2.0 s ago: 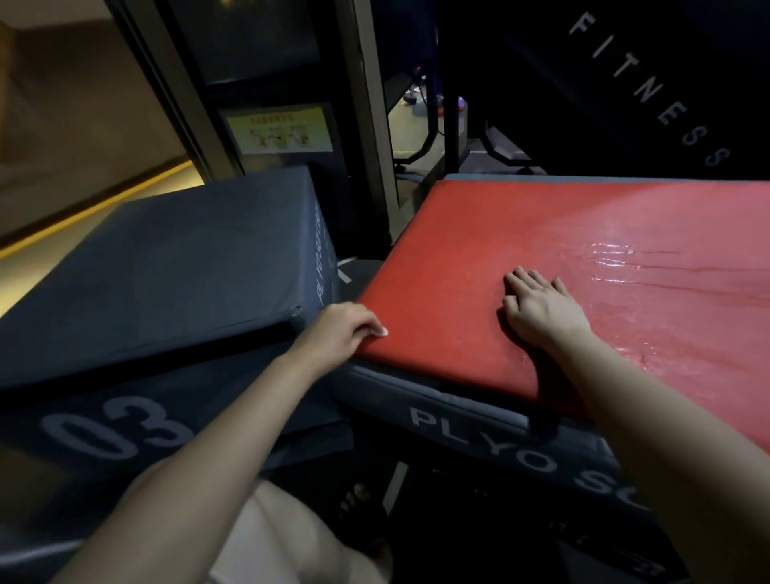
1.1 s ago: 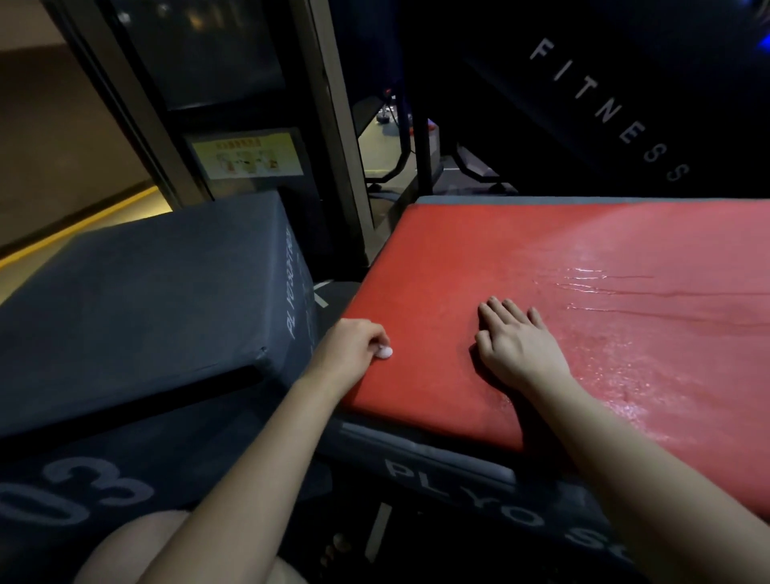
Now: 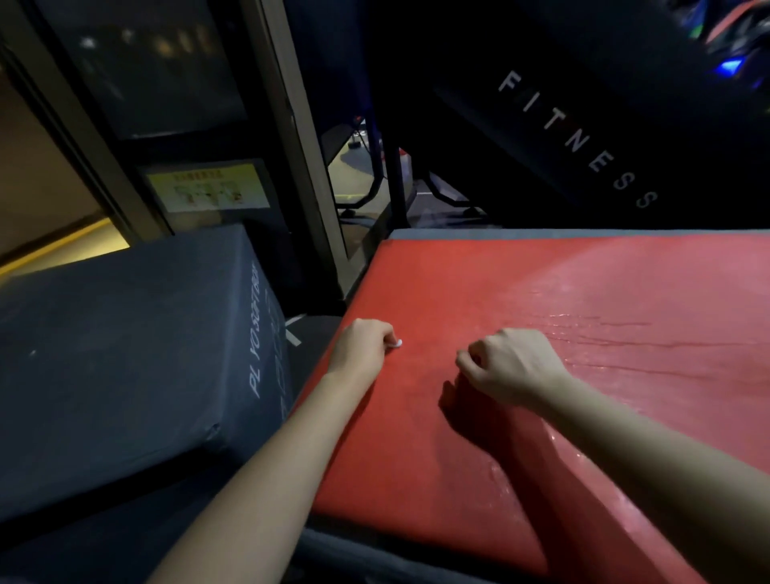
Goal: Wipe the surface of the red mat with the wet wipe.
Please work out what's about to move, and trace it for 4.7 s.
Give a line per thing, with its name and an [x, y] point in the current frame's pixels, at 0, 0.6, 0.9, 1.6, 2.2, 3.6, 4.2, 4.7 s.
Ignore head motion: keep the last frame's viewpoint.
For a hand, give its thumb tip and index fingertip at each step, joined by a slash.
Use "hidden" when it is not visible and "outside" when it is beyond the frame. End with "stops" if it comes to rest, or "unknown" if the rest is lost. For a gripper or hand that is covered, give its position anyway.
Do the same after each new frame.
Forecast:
small white wet wipe: [396, 343] [414, 294] [414, 289] [420, 256] [420, 240] [427, 273] [423, 289] [414, 307]
left hand: [397, 342]/[396, 342] [410, 293]/[411, 295] [417, 291]/[410, 290] [416, 253]/[413, 257] [418, 238]/[410, 243] [422, 275]/[427, 274] [416, 292]/[423, 292] [405, 308]/[414, 309]
right hand: [463, 349]/[487, 360] [483, 329]/[474, 304] [481, 330]/[474, 305] [481, 326]/[473, 297] [480, 324]/[473, 293] [479, 327]/[474, 298] [479, 329]/[474, 303] [479, 328]/[479, 302]

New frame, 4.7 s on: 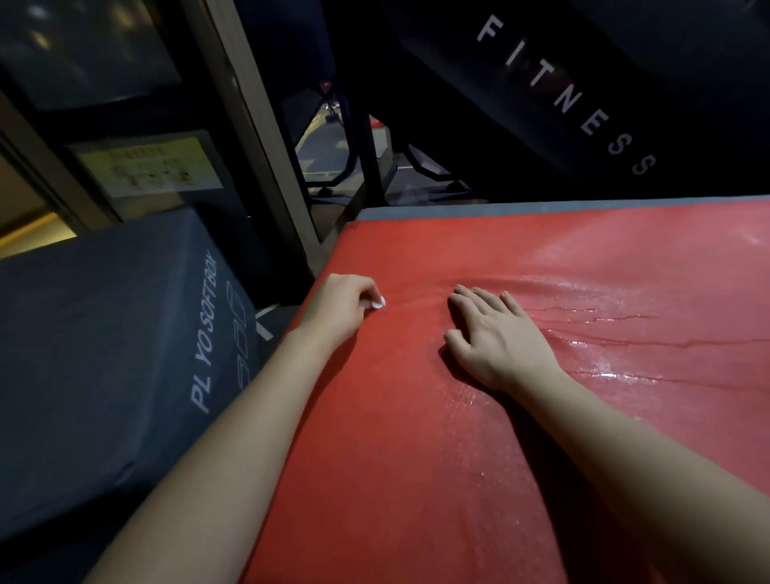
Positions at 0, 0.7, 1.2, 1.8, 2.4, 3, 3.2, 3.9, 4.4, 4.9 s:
small white wet wipe: [377, 303] [357, 355] [352, 397] [317, 468] [284, 536] [289, 579] [303, 573] [358, 412] [370, 380] [376, 339]
left hand: [365, 305]/[376, 306] [352, 357]/[356, 359] [344, 396]/[350, 402] [299, 469]/[309, 471] [276, 535]/[280, 539] [273, 575]/[286, 575] [296, 567]/[310, 567] [357, 409]/[356, 411] [370, 382]/[369, 379] [382, 338]/[375, 338]
right hand: [452, 330]/[453, 295] [471, 429]/[474, 371] [479, 432]/[477, 381] [478, 432]/[476, 389] [480, 431]/[478, 397] [480, 430]/[476, 399] [478, 431]/[480, 402] [479, 429]/[480, 404] [475, 427]/[480, 395] [469, 389]/[496, 408]

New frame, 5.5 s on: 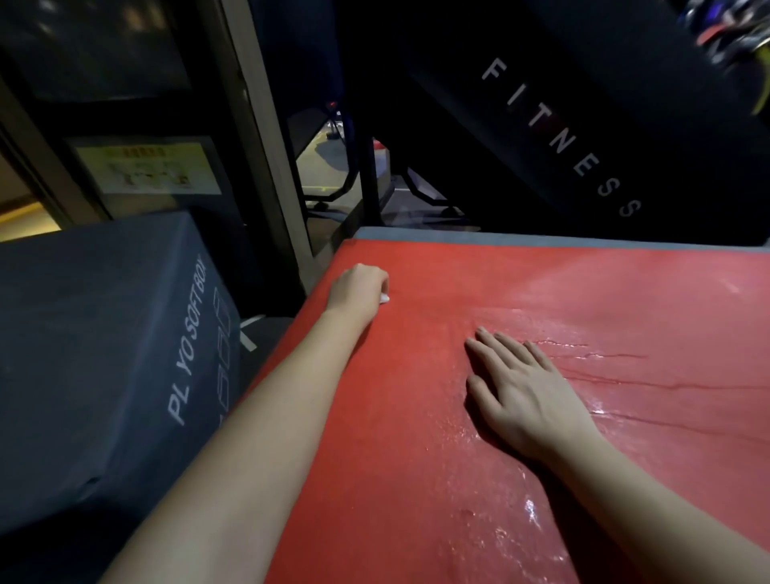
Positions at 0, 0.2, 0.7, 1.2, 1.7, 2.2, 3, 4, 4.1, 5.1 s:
small white wet wipe: [384, 297] [379, 313] [396, 286] [404, 258] [408, 240] [417, 244] [406, 267] [381, 312] [383, 318] [346, 383]
left hand: [378, 297]/[384, 298] [379, 315]/[377, 311] [395, 286]/[392, 283] [404, 259]/[402, 258] [406, 240]/[405, 237] [411, 243]/[416, 242] [396, 269]/[406, 269] [382, 313]/[382, 314] [371, 322]/[382, 323] [345, 383]/[346, 388]
right hand: [476, 375]/[469, 334] [473, 376]/[467, 334] [474, 374]/[469, 336] [475, 370]/[469, 334] [471, 368]/[470, 331] [473, 367]/[471, 327] [476, 366]/[472, 332] [473, 371]/[475, 336] [473, 370]/[474, 337] [498, 479]/[498, 425]

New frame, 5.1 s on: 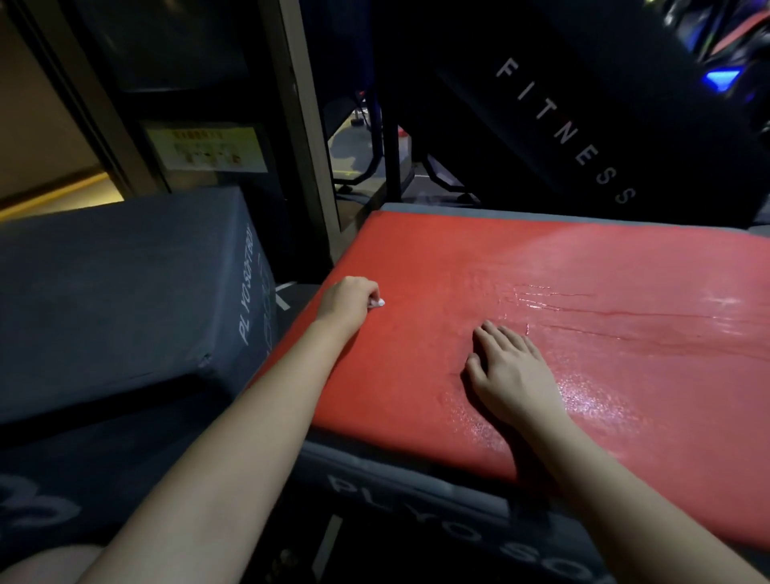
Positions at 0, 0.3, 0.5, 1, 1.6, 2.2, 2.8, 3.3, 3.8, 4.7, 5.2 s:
small white wet wipe: [377, 302] [367, 332] [357, 352] [336, 399] [336, 420] [366, 380] [386, 344] [410, 299] [421, 278] [427, 259] [431, 250]
left hand: [375, 303]/[376, 306] [360, 333]/[364, 338] [349, 353]/[355, 355] [325, 405]/[333, 405] [324, 425]/[336, 422] [358, 381]/[365, 379] [382, 345]/[385, 342] [413, 299]/[411, 297] [415, 277]/[420, 278] [432, 260]/[425, 257] [432, 249]/[430, 247]
right hand: [475, 355]/[480, 328] [476, 354]/[480, 330] [476, 356]/[480, 333] [480, 355]/[481, 334] [482, 355]/[481, 338] [481, 354]/[482, 347] [482, 359]/[484, 344] [483, 360]/[486, 345] [483, 300]/[480, 284] [484, 298]/[482, 277] [482, 294]/[478, 272]

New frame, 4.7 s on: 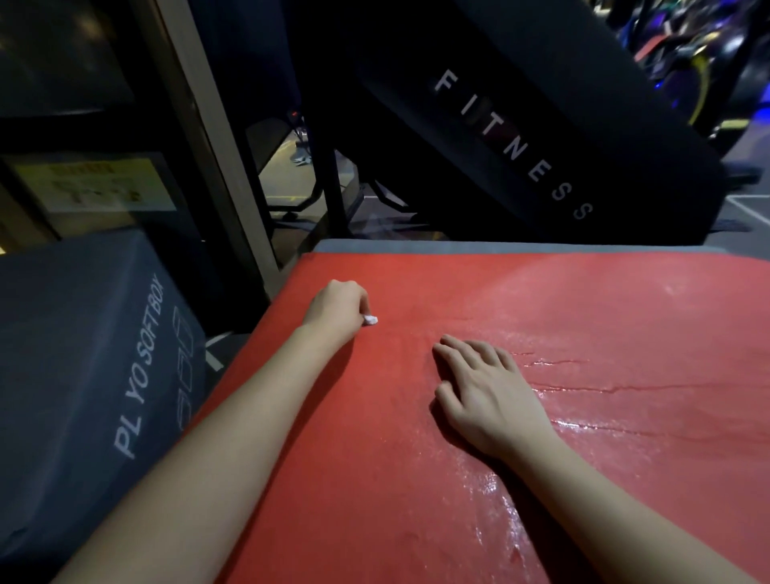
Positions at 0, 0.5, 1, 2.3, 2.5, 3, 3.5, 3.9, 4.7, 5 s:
small white wet wipe: [369, 319] [374, 306] [377, 277] [400, 266] [400, 272] [394, 288] [391, 296] [392, 295] [368, 356] [364, 362]
left hand: [375, 320]/[366, 317] [375, 305]/[372, 302] [370, 277]/[376, 279] [398, 266]/[398, 263] [394, 271]/[399, 271] [387, 286]/[391, 285] [384, 294]/[389, 293] [383, 291]/[391, 292] [360, 358]/[370, 358] [359, 363]/[368, 360]
right hand: [446, 383]/[441, 346] [443, 381]/[435, 340] [442, 376]/[435, 336] [442, 374]/[435, 335] [440, 375]/[434, 334] [440, 377]/[438, 336] [441, 374]/[439, 336] [442, 374]/[440, 339] [445, 378]/[449, 355] [463, 439]/[472, 421]

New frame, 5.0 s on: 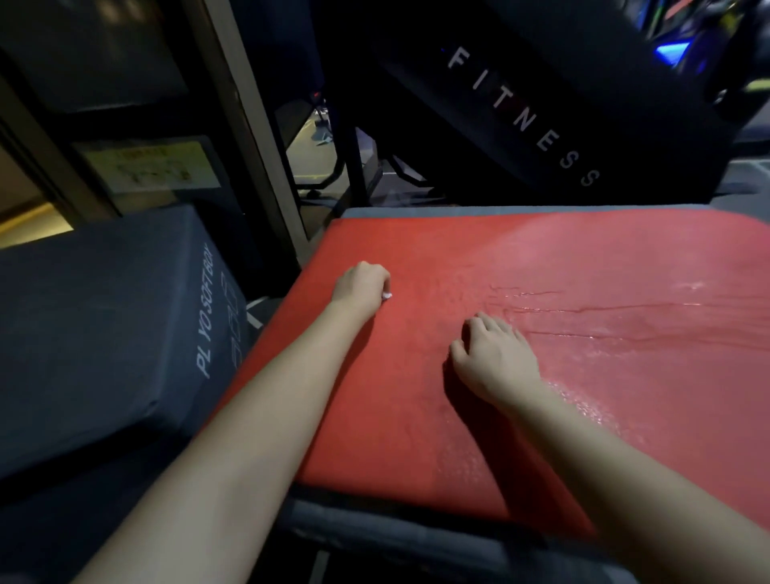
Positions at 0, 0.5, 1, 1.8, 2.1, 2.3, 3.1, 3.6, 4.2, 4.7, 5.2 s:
small white wet wipe: [386, 295] [377, 333] [371, 362] [352, 412] [355, 416] [332, 479] [376, 412] [401, 350] [410, 304] [423, 260] [419, 232]
left hand: [383, 295]/[389, 294] [373, 333]/[376, 331] [361, 358]/[369, 358] [341, 414]/[348, 413] [345, 417]/[351, 416] [313, 481]/[326, 481] [383, 415]/[377, 405] [401, 350]/[400, 345] [409, 303]/[406, 300] [418, 258]/[420, 260] [416, 231]/[414, 231]
right hand: [460, 341]/[469, 334] [460, 366]/[474, 332] [461, 367]/[474, 338] [458, 380]/[473, 342] [459, 382]/[474, 346] [459, 384]/[475, 348] [458, 385]/[474, 350] [458, 382]/[472, 371] [462, 323]/[458, 293] [461, 323]/[458, 291] [464, 311]/[472, 279]

